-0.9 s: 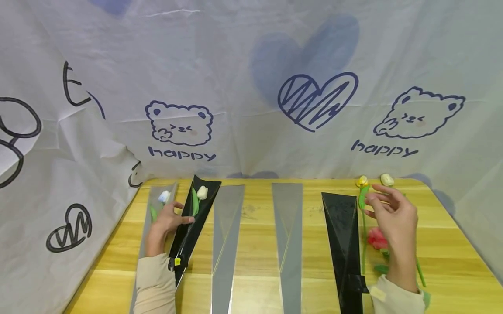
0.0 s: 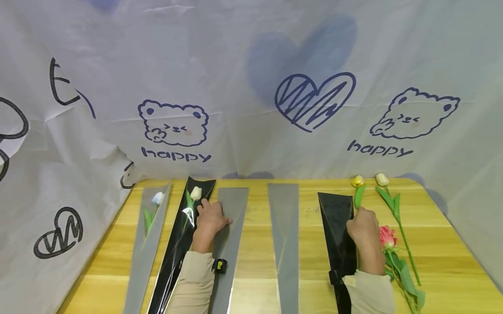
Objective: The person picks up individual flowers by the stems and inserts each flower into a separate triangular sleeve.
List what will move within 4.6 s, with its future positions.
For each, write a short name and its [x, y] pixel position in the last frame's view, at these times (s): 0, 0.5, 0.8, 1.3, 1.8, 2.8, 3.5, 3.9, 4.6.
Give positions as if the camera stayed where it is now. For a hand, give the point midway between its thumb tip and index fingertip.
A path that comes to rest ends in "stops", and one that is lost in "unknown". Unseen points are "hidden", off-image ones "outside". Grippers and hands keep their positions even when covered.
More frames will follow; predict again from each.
translucent gray sleeve: [228, 242] [228, 243] [226, 241] [236, 235] [244, 239] [248, 241] [249, 239] [249, 237] [249, 233]
yellow tulip: [358, 203] [354, 207] [350, 210] [355, 190] [354, 175] [370, 162] [332, 169] [319, 179] [329, 180]
left hand: [225, 211] [229, 214] [230, 205] [239, 198] [247, 194] [262, 207] [264, 203] [265, 202] [269, 212]
right hand: [349, 211] [346, 222] [347, 219] [345, 201] [339, 189] [334, 176] [303, 185] [292, 193] [296, 197]

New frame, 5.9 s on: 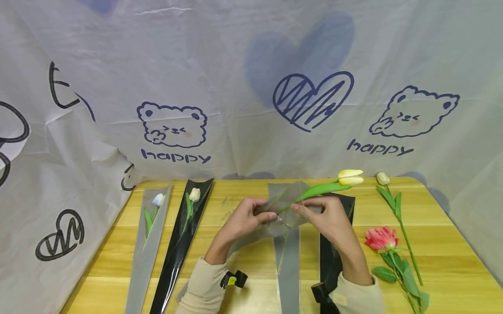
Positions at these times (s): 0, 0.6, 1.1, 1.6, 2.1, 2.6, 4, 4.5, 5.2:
translucent gray sleeve: [252, 237] [253, 239] [256, 239] [254, 241] [253, 241] [253, 239] [256, 231] [271, 226] [274, 218]
yellow tulip: [316, 191] [304, 188] [306, 196] [295, 206] [293, 208] [298, 202] [273, 182] [282, 179] [278, 188]
left hand: [275, 213] [272, 208] [276, 214] [274, 219] [276, 219] [274, 222] [267, 202] [269, 197] [267, 191]
right hand: [289, 205] [323, 181] [321, 183] [306, 193] [306, 195] [311, 192] [305, 187] [293, 189] [289, 189]

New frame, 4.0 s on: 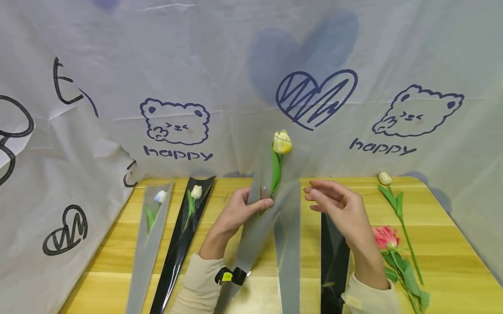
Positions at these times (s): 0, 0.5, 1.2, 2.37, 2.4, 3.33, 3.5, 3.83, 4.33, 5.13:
translucent gray sleeve: [259, 229] [272, 223] [276, 216] [242, 243] [242, 243] [238, 237] stops
yellow tulip: [275, 181] [284, 178] [280, 186] [243, 215] stops
translucent gray sleeve: [289, 244] [289, 244] [289, 244] [289, 244] [289, 244] [290, 247] [284, 247] [277, 246] [274, 242] [278, 235]
pink rose: [395, 259] [395, 259] [395, 259] [395, 259] [395, 259] [395, 259] [395, 259] [401, 262] [403, 251] [398, 200]
left hand: [268, 200] [271, 195] [269, 189] [237, 218] [237, 218] [277, 206] [278, 209] [278, 215] [273, 203] [279, 207]
right hand: [308, 185] [295, 188] [291, 188] [360, 188] [362, 188] [386, 224] [389, 241] [389, 257] [391, 248] [391, 187]

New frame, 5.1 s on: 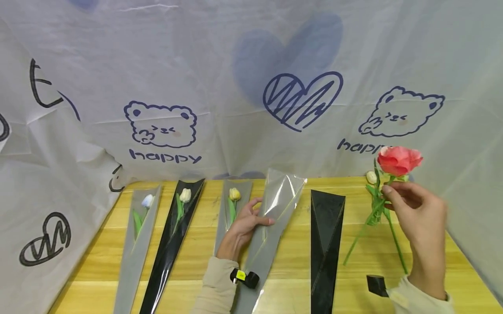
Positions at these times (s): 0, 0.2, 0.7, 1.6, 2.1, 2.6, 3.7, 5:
pink rose: [379, 201] [376, 197] [373, 195] [390, 176] [388, 175] [362, 178] [317, 193] [322, 196]
left hand: [269, 209] [268, 205] [267, 200] [274, 214] [276, 212] [281, 210] [287, 205] [289, 218]
right hand: [376, 187] [372, 186] [367, 185] [389, 172] [384, 170] [358, 173] [315, 184] [320, 191]

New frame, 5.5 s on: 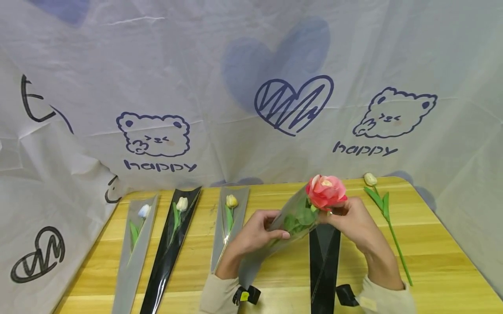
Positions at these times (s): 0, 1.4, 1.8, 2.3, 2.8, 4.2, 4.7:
translucent gray sleeve: [270, 248] [275, 242] [284, 246] [281, 241] [297, 233] [293, 220] [291, 227]
pink rose: [303, 217] [293, 199] [290, 202] [294, 200] [288, 185] [299, 182] [299, 181]
left hand: [287, 226] [278, 200] [271, 195] [271, 193] [266, 194] [279, 207] [287, 220]
right hand: [312, 207] [305, 193] [301, 196] [302, 192] [302, 195] [306, 190] [317, 184]

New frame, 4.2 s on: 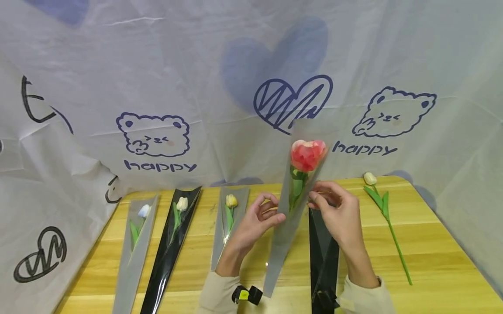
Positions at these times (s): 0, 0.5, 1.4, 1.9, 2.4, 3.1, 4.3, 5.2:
translucent gray sleeve: [288, 218] [288, 226] [278, 254] [272, 234] stops
pink rose: [299, 181] [298, 181] [275, 210] stops
black sleeve: [324, 251] [324, 251] [324, 251] [326, 251] [312, 251] [303, 242] [300, 248] [297, 245]
white tulip: [388, 220] [388, 220] [388, 220] [388, 220] [389, 222] [381, 220] [415, 159] [361, 165]
left hand: [279, 207] [287, 219] [264, 230] [307, 216] [308, 224] [305, 217] [305, 215] [308, 212]
right hand: [306, 190] [317, 183] [389, 196] [400, 211] [386, 230] [376, 229] [373, 189] [332, 192]

